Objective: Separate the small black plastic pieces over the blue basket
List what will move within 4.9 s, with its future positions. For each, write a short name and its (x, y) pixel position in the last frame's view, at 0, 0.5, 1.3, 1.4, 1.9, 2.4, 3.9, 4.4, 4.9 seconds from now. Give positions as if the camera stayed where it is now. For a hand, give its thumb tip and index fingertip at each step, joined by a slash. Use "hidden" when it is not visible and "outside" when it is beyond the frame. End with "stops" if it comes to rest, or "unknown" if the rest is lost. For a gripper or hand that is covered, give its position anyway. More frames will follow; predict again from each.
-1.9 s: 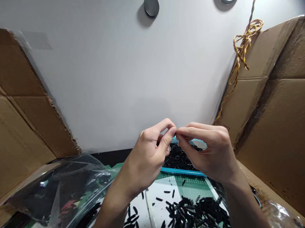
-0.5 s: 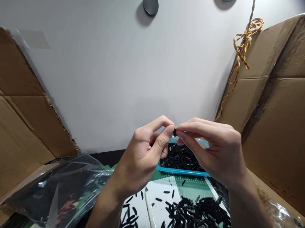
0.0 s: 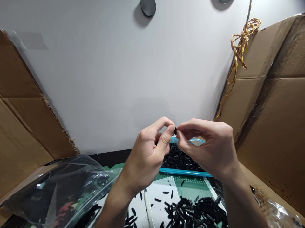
small black plastic piece: (175, 131) (167, 122) (168, 125) (169, 125) (170, 128) (172, 126) (172, 128) (171, 128) (175, 139)
left hand: (178, 127)/(175, 140) (166, 118)/(167, 130) (164, 119)/(163, 139) (165, 120)/(162, 141) (160, 117)/(165, 141) (166, 121)/(163, 130) (171, 127)/(174, 131) (168, 127)/(168, 133) (158, 116)/(165, 124)
right hand: (180, 134)/(176, 136) (179, 134)/(177, 134) (173, 139)/(179, 143) (174, 136)/(172, 126) (176, 130)/(174, 137) (176, 132)/(176, 135) (176, 136)/(174, 142) (174, 137)/(172, 143) (178, 143)/(183, 154)

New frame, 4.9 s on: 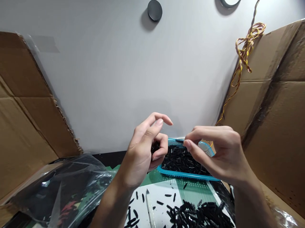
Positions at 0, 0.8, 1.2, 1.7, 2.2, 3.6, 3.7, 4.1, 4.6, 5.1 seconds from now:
small black plastic piece: hidden (171, 138) (177, 132) (176, 131) (171, 127) (172, 131) (173, 132) (176, 133) (174, 128) (174, 127)
handful of small black plastic pieces: (155, 147) (162, 149) (161, 151) (161, 150) (158, 149) hidden hidden hidden hidden hidden
left hand: (165, 118)/(170, 125) (172, 122)/(175, 138) (175, 126)/(176, 143) (175, 126)/(171, 140) (169, 121)/(171, 135) (170, 130)/(172, 141) (171, 130)/(173, 142) (177, 131)/(179, 143) (171, 126)/(174, 136) (173, 121)/(169, 139)
right hand: (183, 145)/(189, 155) (176, 142)/(175, 141) (178, 138)/(182, 134) (179, 134)/(181, 134) (176, 132)/(173, 135) (178, 133)/(175, 133) (177, 133)/(174, 133) (180, 132)/(177, 136) (179, 128)/(180, 130) (178, 133)/(181, 125)

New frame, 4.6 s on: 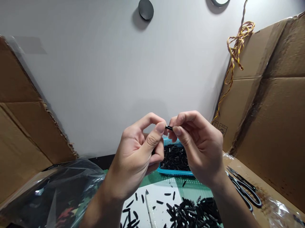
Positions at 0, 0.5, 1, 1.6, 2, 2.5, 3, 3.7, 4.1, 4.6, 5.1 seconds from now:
small black plastic piece: (169, 128) (169, 128) (172, 122) hidden hidden hidden hidden hidden hidden hidden hidden
handful of small black plastic pieces: hidden hidden hidden hidden hidden (156, 145) (157, 143) hidden hidden hidden (149, 144)
left hand: (166, 126)/(169, 136) (168, 121)/(164, 140) (163, 116)/(164, 134) (159, 115)/(166, 127) (156, 115)/(163, 127) (154, 114)/(163, 124) (155, 115)/(161, 125) (168, 120)/(165, 135) (169, 120)/(166, 133) (167, 120)/(167, 131) (152, 118)/(157, 125)
right hand: (174, 128)/(175, 130) (173, 133)/(175, 125) (177, 126)/(176, 126) (161, 143)/(156, 146) (158, 148)/(156, 153) (161, 139)/(160, 146) (161, 137)/(161, 143) (171, 126)/(170, 126) (173, 129)/(172, 127) (175, 129)/(174, 128) (168, 137)/(163, 136)

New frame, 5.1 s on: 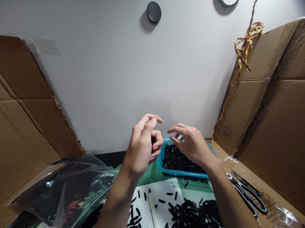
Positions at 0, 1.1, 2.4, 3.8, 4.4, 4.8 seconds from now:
small black plastic piece: hidden (161, 141) (175, 126) (172, 128) hidden hidden
handful of small black plastic pieces: (153, 141) (158, 145) hidden hidden (152, 142) (157, 141)
left hand: (157, 116)/(161, 123) (165, 116)/(168, 125) (176, 122)/(173, 133) (169, 121)/(166, 143) (158, 113)/(164, 129) (160, 115)/(166, 126)
right hand: (172, 136)/(167, 135) (166, 142)/(164, 147) (176, 130)/(176, 131) (176, 132)/(175, 133) (172, 131)/(170, 130) (158, 152)/(156, 155)

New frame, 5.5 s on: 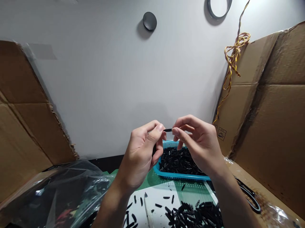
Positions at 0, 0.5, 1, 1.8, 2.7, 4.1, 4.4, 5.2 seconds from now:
left hand: (164, 123)/(166, 141) (164, 123)/(162, 144) (164, 123)/(162, 144) (147, 116)/(161, 125) (145, 116)/(161, 125) (161, 119)/(156, 140) (161, 118)/(156, 140) (162, 120)/(160, 139)
right hand: (171, 131)/(174, 133) (170, 134)/(169, 132) (169, 130)/(170, 132) (169, 130)/(164, 131) (160, 140)/(158, 146) (168, 132)/(166, 131) (168, 134)/(165, 131) (168, 130)/(166, 133)

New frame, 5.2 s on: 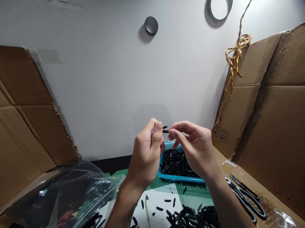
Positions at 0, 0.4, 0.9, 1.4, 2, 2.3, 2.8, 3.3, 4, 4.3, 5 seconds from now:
small black plastic piece: (164, 127) (165, 127) (158, 126) (167, 134) (172, 131) (171, 132) (169, 132) hidden hidden hidden hidden
handful of small black plastic pieces: hidden hidden hidden hidden hidden hidden (150, 150) (158, 149) (159, 148) hidden hidden
left hand: (164, 122)/(161, 140) (165, 122)/(159, 142) (157, 120)/(155, 142) (169, 125)/(164, 149) (172, 127)/(170, 141) (169, 126)/(169, 143) (156, 120)/(166, 122) (159, 121)/(166, 123) (160, 121)/(166, 127) (161, 122)/(169, 131) (172, 125)/(170, 144)
right hand: (170, 132)/(167, 135) (170, 129)/(168, 137) (174, 129)/(171, 132) (169, 134)/(167, 135) (172, 131)/(170, 135) (171, 131)/(174, 140) (174, 132)/(174, 131) (159, 153)/(158, 157) (163, 145)/(162, 153) (166, 144)/(165, 149) (177, 135)/(176, 136)

